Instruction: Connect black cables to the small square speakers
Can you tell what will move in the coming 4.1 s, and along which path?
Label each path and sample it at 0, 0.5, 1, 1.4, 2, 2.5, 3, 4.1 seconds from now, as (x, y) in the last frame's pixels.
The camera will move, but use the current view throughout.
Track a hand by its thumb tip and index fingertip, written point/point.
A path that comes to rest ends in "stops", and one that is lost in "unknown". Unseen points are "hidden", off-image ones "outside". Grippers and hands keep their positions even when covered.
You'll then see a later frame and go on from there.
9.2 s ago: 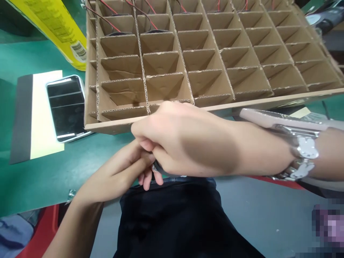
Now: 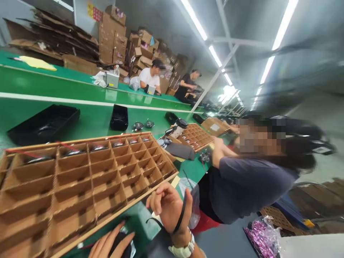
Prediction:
black foam strip: (180, 219) (160, 223) (130, 248) outside outside (150, 253) (140, 220) (122, 223)
small square speaker: (124, 247) (124, 247) (124, 247) (124, 247) (124, 247) (124, 247) (124, 247) outside
right hand: (187, 187)/(158, 197) (172, 177)/(156, 201) (176, 174)/(161, 202) (139, 250)/(133, 230) outside (163, 244)/(154, 231) (153, 210)/(154, 201) (141, 202)/(126, 196)

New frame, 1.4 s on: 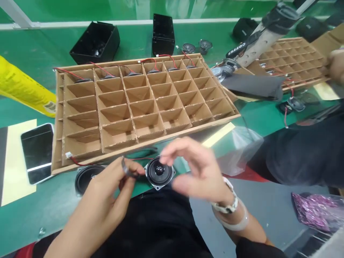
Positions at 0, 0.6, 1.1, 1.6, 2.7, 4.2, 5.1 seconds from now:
black foam strip: (134, 174) (167, 219) (185, 179) (174, 147) (154, 145) (169, 140) hidden
small square speaker: (160, 172) (160, 172) (160, 172) (160, 172) (157, 179) (164, 167) (170, 153)
left hand: (136, 173)/(144, 174) (153, 223)/(142, 215) (146, 180)/(131, 179) (150, 159)/(139, 163) (147, 173)/(154, 166) (153, 172)/(152, 168) (153, 143)/(150, 144)
right hand: (170, 174)/(163, 153) (180, 201)/(178, 183) (207, 179)/(194, 163) (192, 141)/(196, 130) (175, 127)/(153, 115) (194, 116)/(173, 123) (177, 135)/(154, 143)

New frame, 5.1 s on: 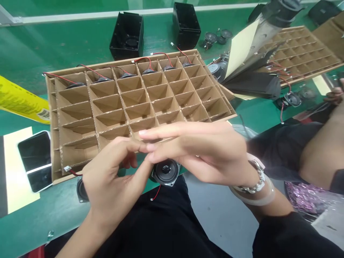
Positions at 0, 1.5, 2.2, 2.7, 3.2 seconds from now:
black foam strip: hidden (167, 158) (156, 161) (154, 160) hidden
left hand: (150, 153)/(147, 155) (161, 179)/(164, 164) (159, 177)/(163, 162) (160, 174)/(158, 160) (159, 181)/(156, 183)
right hand: (173, 150)/(150, 160) (164, 156)/(164, 157) (156, 139)/(156, 139) (152, 139)/(146, 138) (113, 170)/(96, 164)

